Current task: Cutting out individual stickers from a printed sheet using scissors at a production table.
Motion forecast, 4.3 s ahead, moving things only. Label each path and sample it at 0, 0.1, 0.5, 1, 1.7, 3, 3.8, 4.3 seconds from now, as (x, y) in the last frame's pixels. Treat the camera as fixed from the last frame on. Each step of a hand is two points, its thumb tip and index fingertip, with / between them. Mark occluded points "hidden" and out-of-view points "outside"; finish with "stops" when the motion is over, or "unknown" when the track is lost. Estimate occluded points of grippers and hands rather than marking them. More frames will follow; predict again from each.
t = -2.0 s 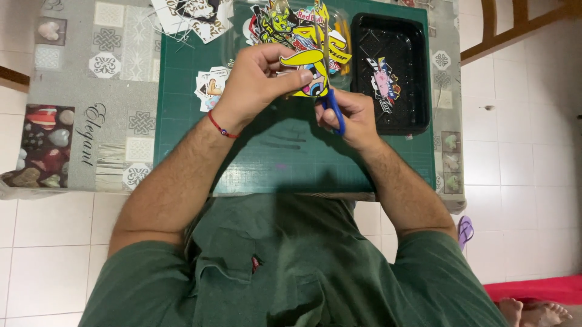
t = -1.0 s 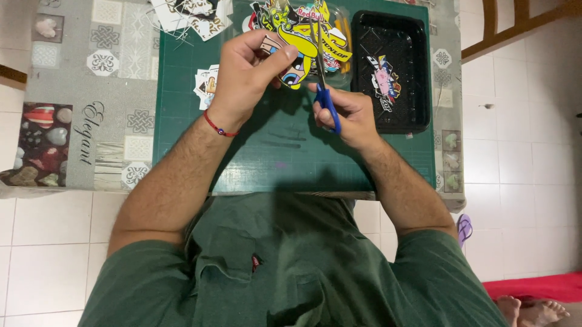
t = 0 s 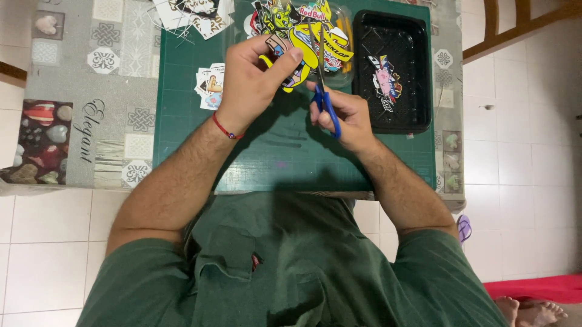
blue-handled scissors: (321, 85) (320, 86) (317, 86) (315, 87) (313, 89) (311, 89) stops
yellow-haired cartoon girl sticker: (289, 59) (288, 58) (285, 56) (282, 53) (280, 50) stops
left hand: (299, 52)/(297, 56) (299, 51)/(297, 54) (297, 50)/(294, 50) (294, 49)/(288, 29) (290, 46)/(282, 22) (289, 46)/(277, 22) (284, 39)/(283, 39) (285, 41)/(284, 38)
right hand: (320, 117)/(310, 85) (318, 118)/(309, 87) (318, 118)/(308, 90) (315, 119)/(306, 92) (311, 119)/(305, 94) (309, 119)/(303, 95) stops

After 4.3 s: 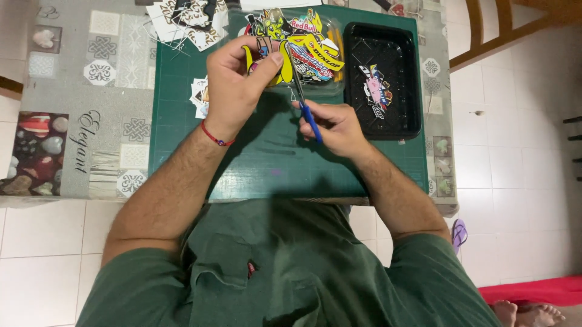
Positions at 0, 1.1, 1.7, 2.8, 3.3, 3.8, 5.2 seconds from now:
yellow-haired cartoon girl sticker: (269, 62) (282, 74) (285, 76) (283, 76) (285, 78) (289, 82) (290, 84)
left hand: (277, 54)/(276, 51) (293, 69)/(286, 47) (297, 72)/(289, 52) (294, 70)/(287, 49) (297, 74)/(291, 52) (301, 78)/(295, 56) (299, 66)/(297, 64)
right hand: (300, 128)/(295, 103) (310, 129)/(294, 107) (309, 129)/(295, 110) (307, 127)/(295, 110) (307, 128)/(301, 129) (312, 127)/(303, 127) (310, 125)/(299, 117)

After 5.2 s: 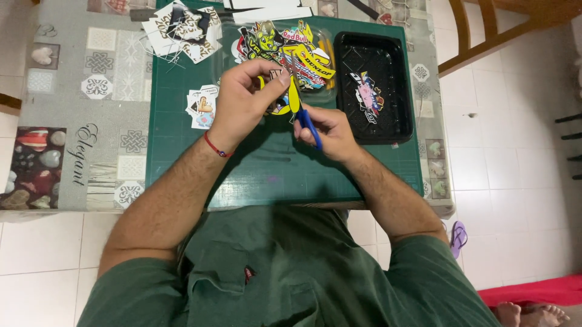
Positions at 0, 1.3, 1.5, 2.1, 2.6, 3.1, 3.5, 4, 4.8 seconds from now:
yellow-haired cartoon girl sticker: (280, 94) (280, 102) (282, 103) (283, 106) (282, 107) (284, 106) (289, 107) (295, 105) (299, 104)
left hand: (288, 76)/(286, 75) (282, 85)/(284, 88) (283, 86)/(286, 90) (284, 88)/(289, 95) stops
right hand: (301, 133)/(291, 125) (301, 136)/(288, 115) (307, 136)/(295, 136) (307, 134)/(296, 134) (306, 133)/(294, 130) (305, 133)/(297, 135) (306, 133)/(296, 130) (306, 133)/(296, 129) (303, 132)/(301, 134)

